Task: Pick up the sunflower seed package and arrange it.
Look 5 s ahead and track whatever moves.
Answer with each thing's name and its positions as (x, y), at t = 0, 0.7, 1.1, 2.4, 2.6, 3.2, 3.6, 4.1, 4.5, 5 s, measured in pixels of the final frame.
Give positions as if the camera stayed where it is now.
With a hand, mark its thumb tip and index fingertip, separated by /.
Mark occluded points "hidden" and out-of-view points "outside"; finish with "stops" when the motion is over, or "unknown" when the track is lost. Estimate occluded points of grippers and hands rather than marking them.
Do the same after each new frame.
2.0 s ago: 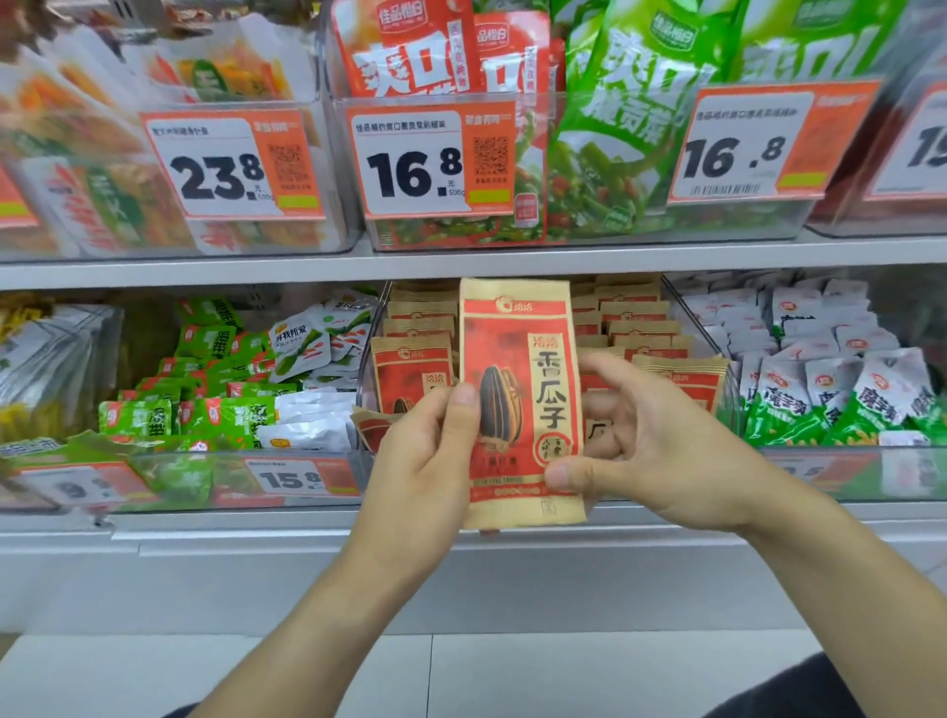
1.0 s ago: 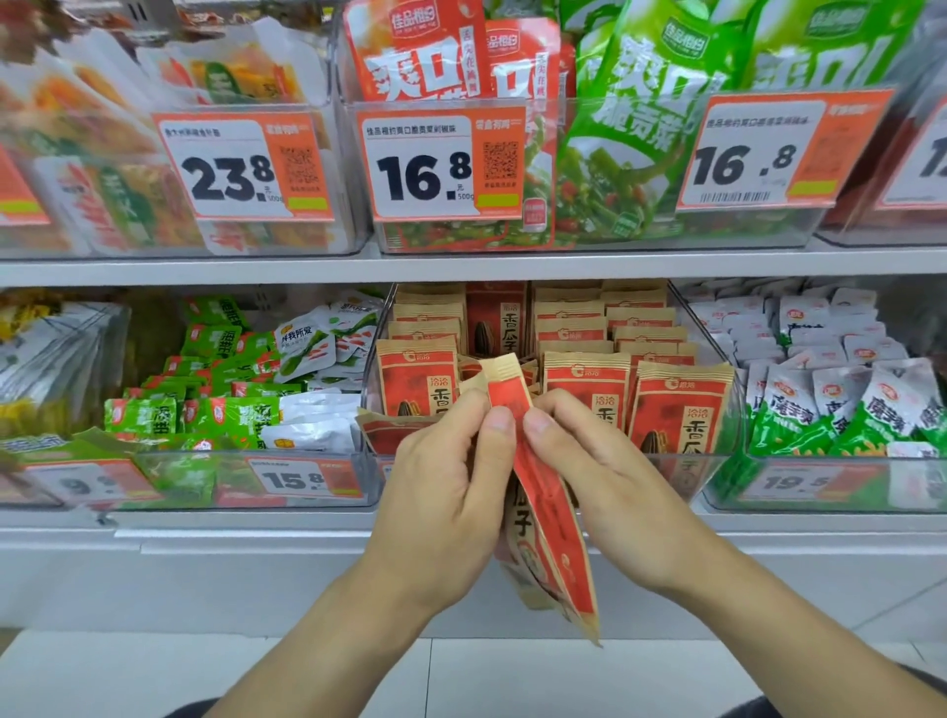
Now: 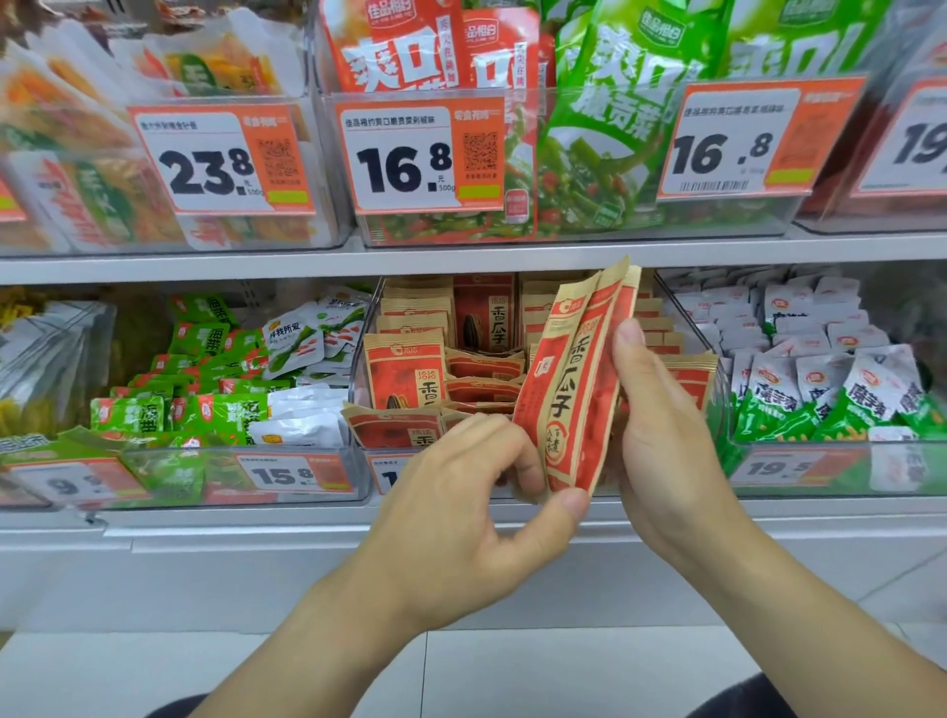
red and tan sunflower seed packet: (577, 385) (539, 371) (505, 459) (501, 516) (515, 528) (518, 435) (504, 415) (501, 421) (492, 425) (537, 437)
left hand: (576, 485)/(535, 489) (538, 450)/(526, 483) (500, 398)/(505, 391) (442, 372)/(501, 391) (499, 395)/(478, 366) (520, 452)/(521, 381) (506, 447)/(518, 381) (518, 537)/(522, 411) (515, 446)/(530, 423) (488, 436)/(534, 449)
right hand: (621, 314)/(568, 352) (564, 452)/(536, 350) (500, 491)/(525, 351) (520, 544)/(481, 458) (532, 537)/(505, 483) (531, 469)/(530, 397) (501, 553)/(499, 389) (517, 544)/(500, 384) (499, 564)/(499, 382) (551, 476)/(550, 402)

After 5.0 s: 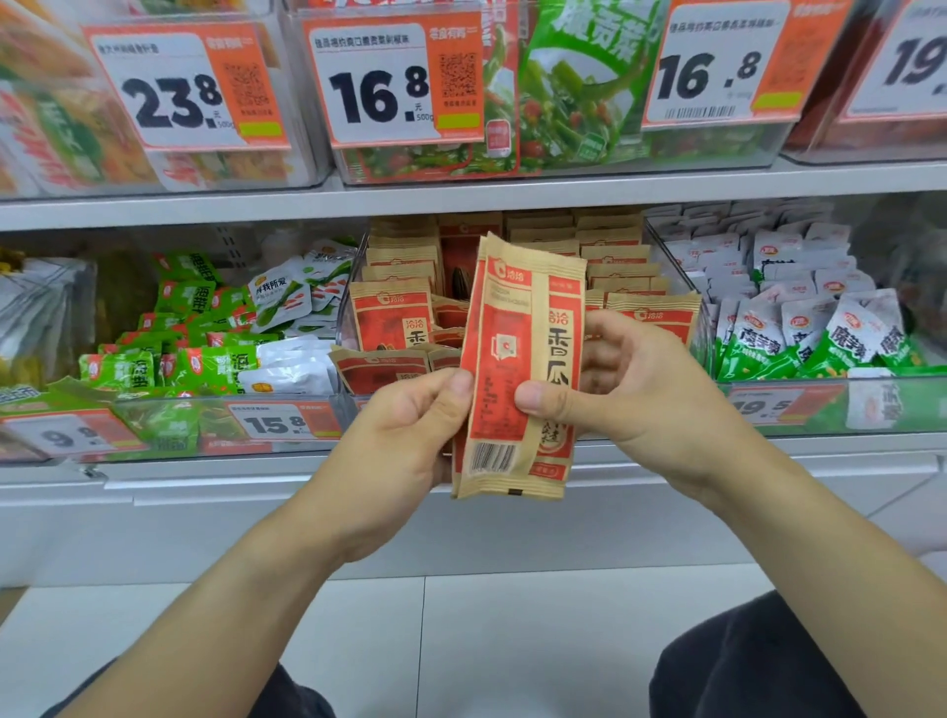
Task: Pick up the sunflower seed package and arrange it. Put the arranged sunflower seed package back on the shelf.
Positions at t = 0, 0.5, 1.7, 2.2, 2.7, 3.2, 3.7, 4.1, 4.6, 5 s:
red and tan sunflower seed packet: (519, 370) (527, 399) (510, 503) (563, 408) (531, 388) (531, 394) (529, 392) (531, 389) (578, 277) (493, 271)
left hand: (472, 370)/(518, 385) (469, 372)/(513, 408) (496, 401)/(535, 441) (574, 481)/(544, 348) (536, 472)/(528, 389) (528, 470)/(505, 345) (544, 459)/(540, 370) (516, 446)/(537, 417) (438, 350)/(422, 297) (442, 374)/(436, 338)
right hand: (531, 403)/(533, 338) (516, 412)/(525, 351) (538, 390)/(533, 432) (617, 314)/(599, 351) (544, 417)/(535, 345) (529, 455)/(517, 359) (537, 425)/(513, 352) (561, 404)/(590, 308) (555, 303)/(569, 244) (503, 275)/(505, 256)

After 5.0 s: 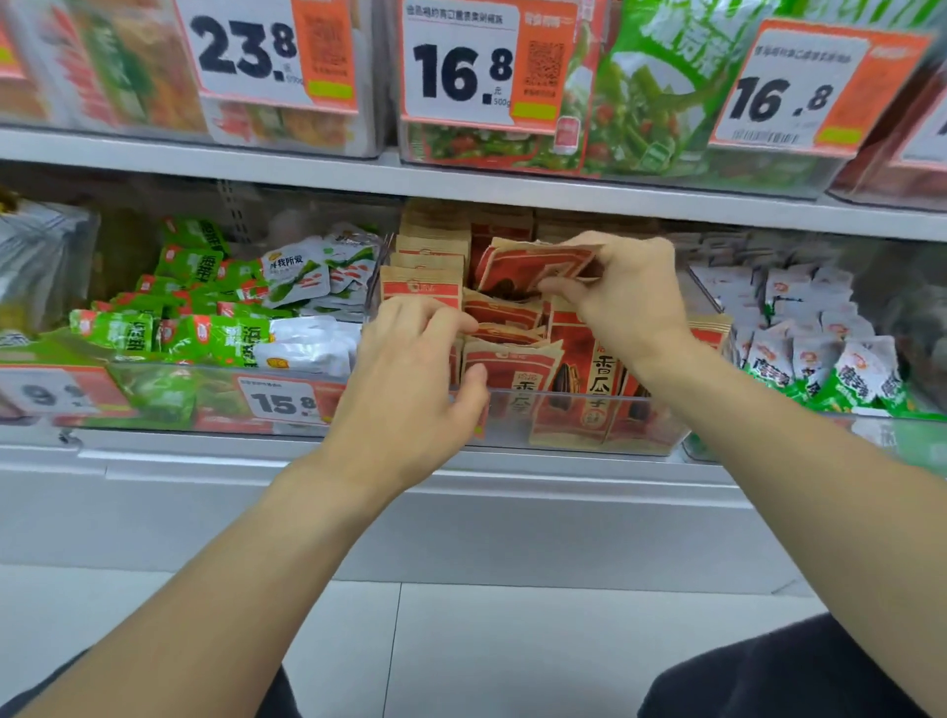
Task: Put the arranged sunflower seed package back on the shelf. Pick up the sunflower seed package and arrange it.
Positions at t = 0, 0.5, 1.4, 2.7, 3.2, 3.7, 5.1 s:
red and tan sunflower seed packet: (533, 271) (511, 265) (501, 271) (506, 277) (495, 264) stops
red and tan sunflower seed packet: (502, 311) (502, 311) (502, 311) (502, 311) (490, 286) (568, 283) (564, 424)
left hand: (479, 367)/(470, 331) (492, 338)/(476, 311) (496, 315)/(479, 322) (497, 317)/(482, 324) (474, 295)/(456, 274) (518, 291)/(527, 274) (539, 380)/(554, 421)
right hand: (541, 275)/(545, 257) (526, 262)/(553, 285) (508, 260)/(517, 243) (503, 249)/(514, 247) (526, 289)/(537, 291) (678, 201)/(712, 170) (600, 349)/(592, 350)

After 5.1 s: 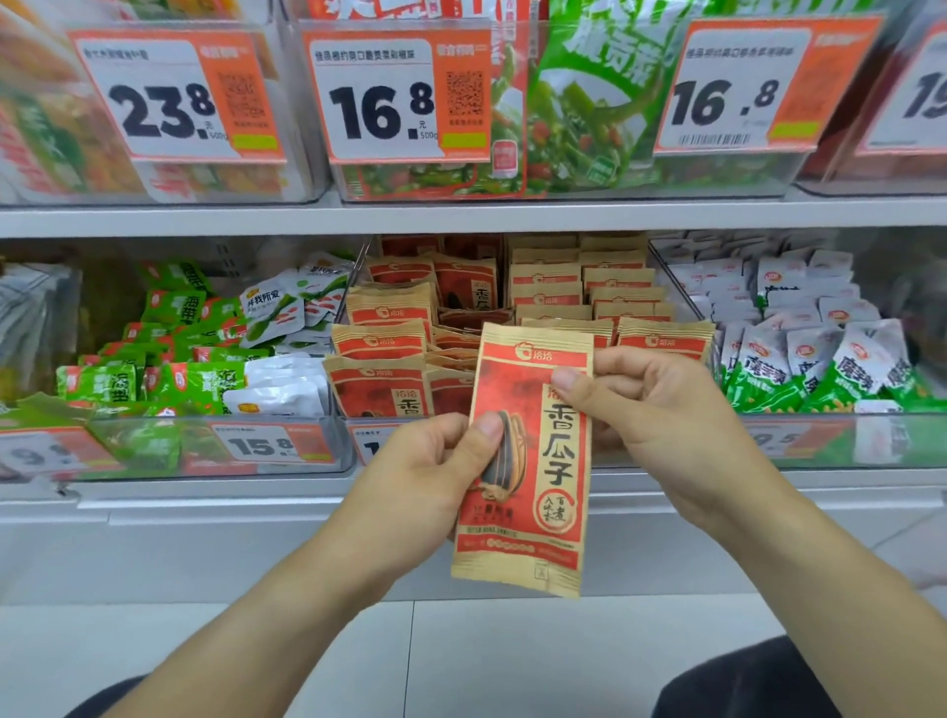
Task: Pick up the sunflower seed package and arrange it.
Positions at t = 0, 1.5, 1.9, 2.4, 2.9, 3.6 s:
red and tan sunflower seed packet: (525, 459) (518, 490) (495, 477) (586, 377) (553, 364) (559, 365)
left hand: (495, 415)/(520, 452) (498, 405)/(493, 460) (469, 398)/(481, 445) (560, 478)/(518, 518) (531, 451)/(517, 496) (552, 486)/(509, 508)
right hand: (558, 378)/(554, 377) (510, 390)/(479, 470) (539, 374)/(490, 418) (606, 319)/(575, 349) (559, 466)/(543, 345) (574, 390)/(577, 334)

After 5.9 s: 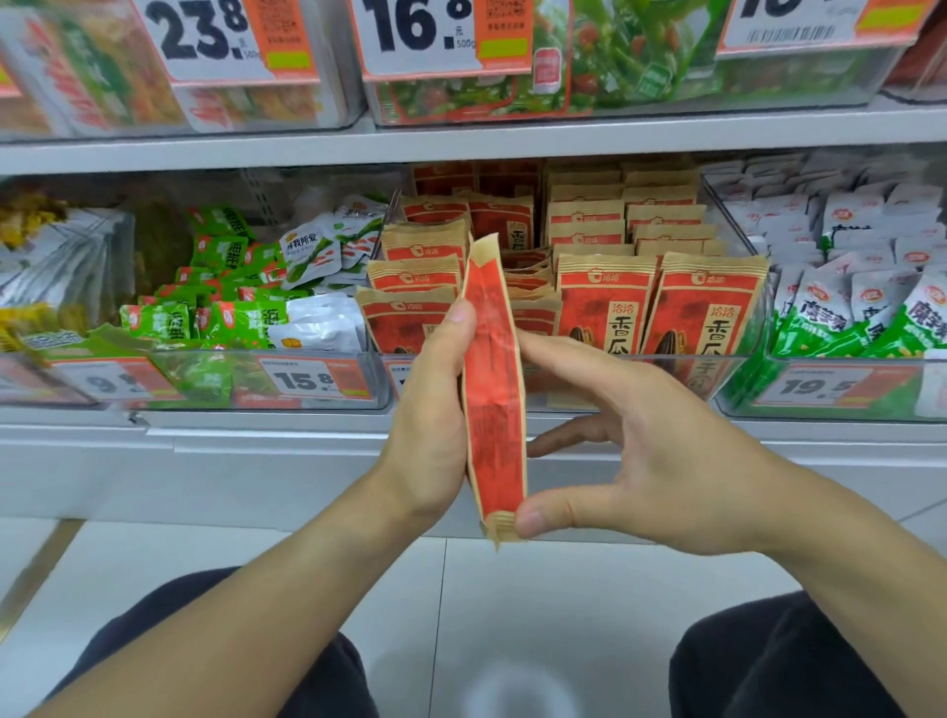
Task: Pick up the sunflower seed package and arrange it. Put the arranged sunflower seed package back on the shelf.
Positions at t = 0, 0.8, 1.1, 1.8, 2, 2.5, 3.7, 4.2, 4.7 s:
red and tan sunflower seed packet: (494, 389) (514, 398) (525, 387) (550, 420) (555, 421) (600, 348) (551, 362) (588, 346) (564, 232)
left hand: (475, 328)/(522, 331) (474, 318)/(526, 315) (491, 307)/(509, 308) (508, 338)/(511, 305) (514, 340)/(517, 302) (597, 437)/(532, 267) (612, 436)/(564, 284) (564, 412)/(569, 345) (493, 352)/(460, 268)
right hand: (506, 531)/(471, 324) (528, 400)/(566, 258) (570, 364)/(562, 342) (531, 398)/(538, 365) (537, 390)/(544, 359) (630, 295)/(629, 284) (592, 356)/(570, 291) (630, 377)/(613, 322) (661, 258)/(632, 232)

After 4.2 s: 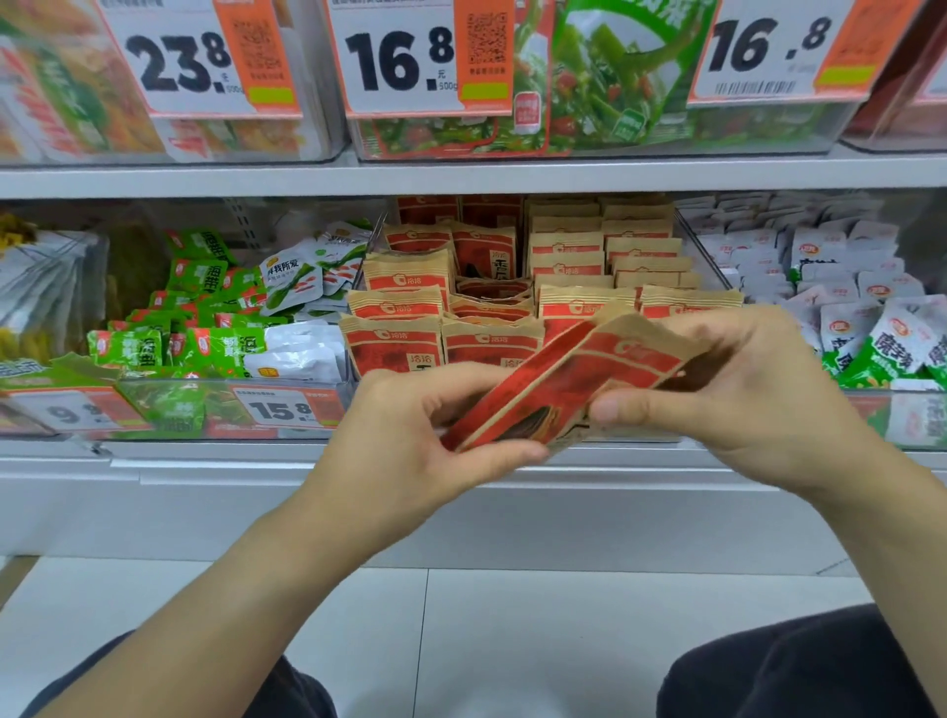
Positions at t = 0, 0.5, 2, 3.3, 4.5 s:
red and tan sunflower seed packet: (570, 382) (546, 265) (494, 262) hidden hidden
red and tan sunflower seed packet: (491, 290) (491, 290) (491, 290) (467, 261) (529, 384)
left hand: (546, 448)/(551, 380) (475, 383)/(442, 299) (465, 362)/(454, 293) (452, 297)/(411, 234) (478, 332)/(522, 363)
right hand: (612, 414)/(594, 358) (640, 291)/(611, 266) (496, 255)/(502, 247) (520, 244)/(515, 241) (578, 402)/(557, 367)

